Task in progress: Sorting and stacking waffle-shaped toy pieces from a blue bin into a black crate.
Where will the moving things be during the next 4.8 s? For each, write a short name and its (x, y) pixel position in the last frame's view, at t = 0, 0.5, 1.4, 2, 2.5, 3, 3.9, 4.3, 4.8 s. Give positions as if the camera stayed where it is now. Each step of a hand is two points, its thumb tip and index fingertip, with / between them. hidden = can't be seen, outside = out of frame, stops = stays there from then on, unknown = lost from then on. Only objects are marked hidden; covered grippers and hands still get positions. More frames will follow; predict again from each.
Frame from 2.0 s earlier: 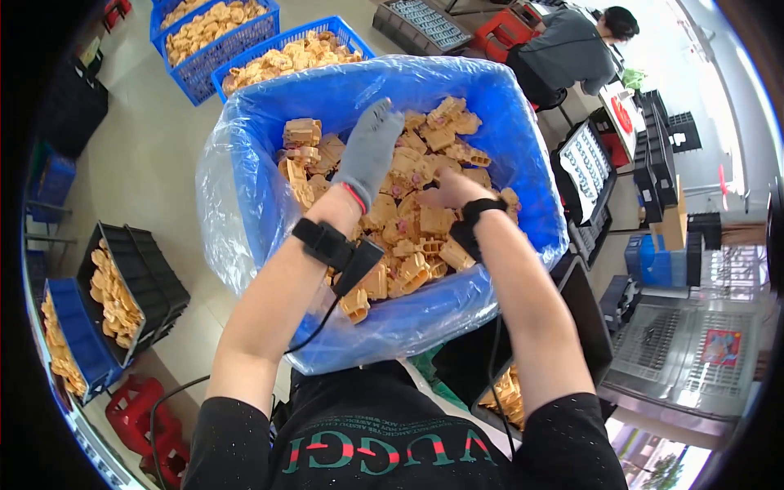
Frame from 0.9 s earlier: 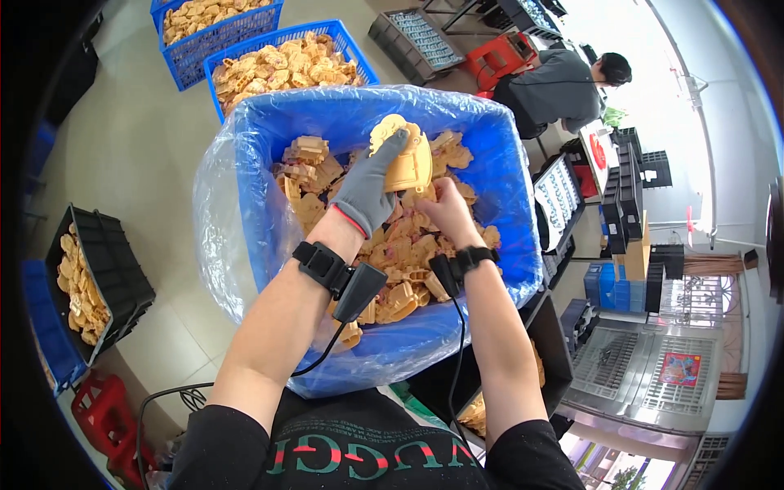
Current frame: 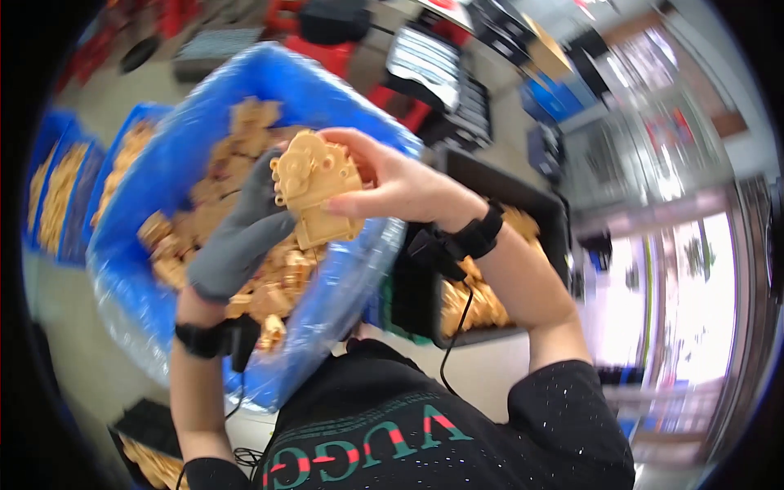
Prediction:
small stack of tan waffle-shaped toy pieces: (316, 186) (571, 247) (546, 266) (541, 264) (542, 260) (547, 260) (543, 262) (535, 268) (549, 270)
left hand: (287, 229)/(282, 158) (471, 278)/(479, 228) (492, 264)/(508, 243) (483, 267)/(492, 241) (506, 269)/(518, 245) (529, 275)/(537, 267) (528, 269)/(535, 249) (532, 273)/(540, 250) (448, 256)/(451, 216)
right hand: (335, 207)/(322, 139) (571, 259)/(582, 237) (546, 275)/(550, 271) (543, 269)/(547, 266) (545, 268)/(549, 264) (548, 273)/(550, 266) (555, 254)/(552, 251) (549, 255)/(548, 253) (544, 313)/(548, 310)

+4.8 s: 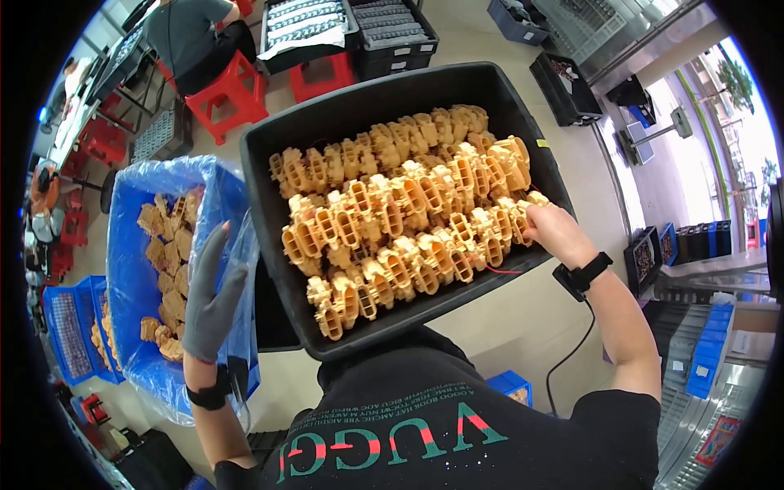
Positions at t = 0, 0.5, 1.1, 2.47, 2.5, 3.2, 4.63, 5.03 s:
left hand: (241, 277)/(226, 233) (158, 346)/(144, 319) (113, 313)/(109, 294) (116, 329)/(116, 315) (116, 332)/(116, 317) (113, 325)/(114, 303) (116, 319)/(116, 296) (114, 322)/(114, 297)
right hand: (528, 229)/(533, 221) (457, 238)/(462, 237) (354, 187)/(362, 179) (158, 285)/(156, 277) (173, 290)/(172, 282) (127, 295)/(125, 279) (115, 282)/(120, 266) (127, 286)/(117, 275)

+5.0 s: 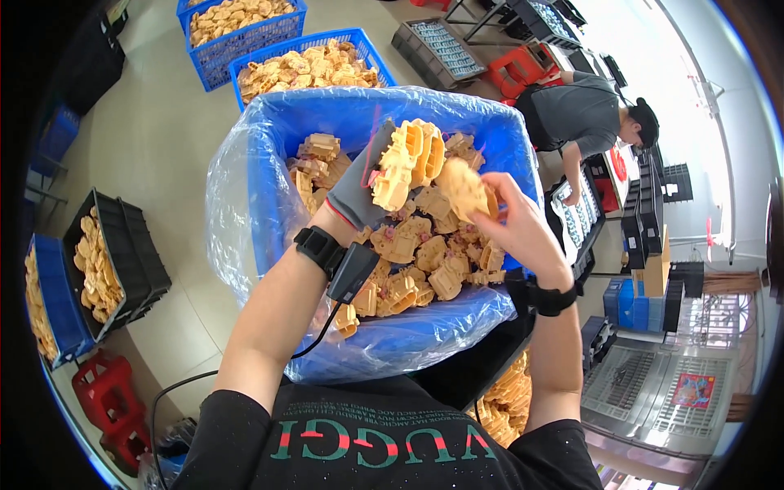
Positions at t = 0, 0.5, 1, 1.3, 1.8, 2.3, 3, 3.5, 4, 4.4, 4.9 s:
stack of tan toy pieces with red wire: (408, 162) (428, 199) (430, 204) (432, 207) (430, 195) (426, 173) (410, 162) (440, 255) (464, 287) (490, 394) (492, 427)
left hand: (386, 127)/(420, 131) (408, 156)/(439, 155) (410, 158)/(443, 168) (412, 161)/(445, 170) (428, 158)/(460, 155) (432, 197)/(406, 127) (381, 127)/(429, 139) (421, 194)/(465, 226) (461, 320)/(484, 279) (510, 353)/(501, 350) (523, 402)/(508, 392)
right hand: (478, 214)/(483, 185) (485, 220)/(474, 201) (487, 226)/(478, 211) (490, 233)/(482, 219) (485, 225)/(477, 202) (451, 276)/(434, 264) (480, 215)/(482, 197) (532, 316)/(524, 299) (535, 362)/(532, 339) (527, 408)/(514, 392) (525, 426)/(501, 408)

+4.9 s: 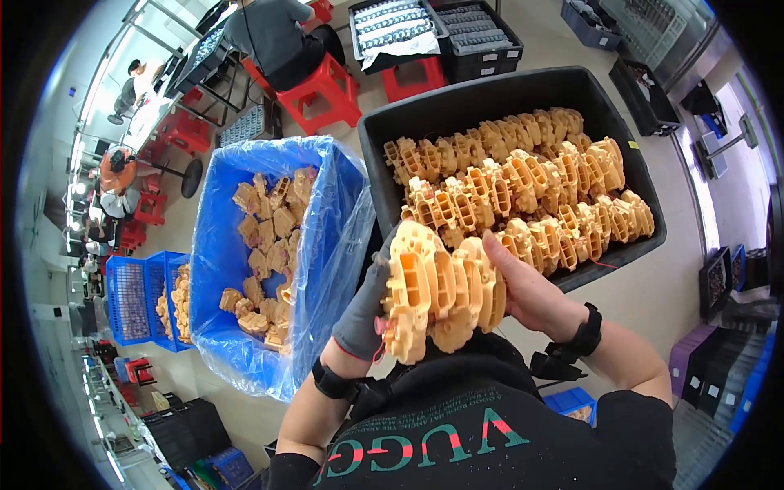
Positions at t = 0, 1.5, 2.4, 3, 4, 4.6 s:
stack of tan toy pieces with red wire: (441, 292) (418, 151) (416, 160) (416, 160) (421, 159) (426, 158)
left hand: (377, 256)/(418, 240) (411, 159)/(408, 120) (407, 181)/(404, 138) (406, 184)/(403, 143) (410, 173)/(402, 132) (413, 161)/(401, 134)
right hand: (492, 233)/(458, 248) (418, 126)/(428, 123) (431, 179)/(433, 145) (437, 171)/(441, 135) (439, 184)/(433, 131) (432, 159)/(442, 130)

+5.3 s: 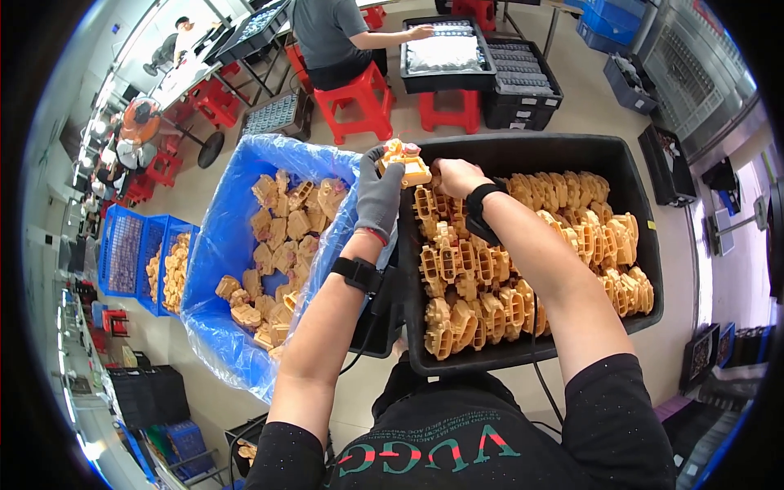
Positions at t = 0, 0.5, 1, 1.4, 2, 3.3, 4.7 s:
single tan toy piece with red wire: (404, 164) (407, 156) (416, 162) (427, 175) (431, 194) (430, 197) hidden
left hand: (398, 162)/(386, 149) (401, 159)/(388, 143) (414, 165)/(396, 149) (436, 187)/(422, 163) (430, 215)/(428, 175) (261, 281)/(241, 247) (226, 259)/(230, 257)
right hand: (442, 184)/(437, 171) (443, 182)/(440, 178) (441, 191)/(442, 179) (454, 203)/(449, 186) (447, 193)/(442, 188) (474, 146)/(473, 143) (317, 272)/(325, 259)

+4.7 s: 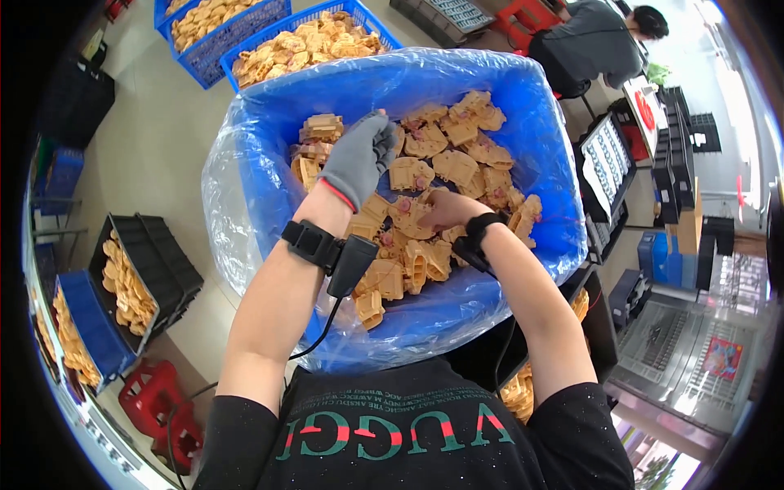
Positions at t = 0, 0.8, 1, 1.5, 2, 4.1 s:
stack of tan waffle-shaped toy pieces: hidden (403, 155) (398, 150) (433, 163) (424, 150) (422, 151)
left hand: (381, 117)/(385, 117) (382, 109)/(392, 124) (372, 100)/(394, 114) (400, 99)/(432, 123) (400, 108)/(432, 114) (381, 127)/(410, 121)
right hand: (422, 222)/(431, 213) (408, 251)/(428, 232) (402, 270)/(406, 233) (436, 123)/(437, 123) (435, 93)/(436, 125) (464, 164)/(464, 149)

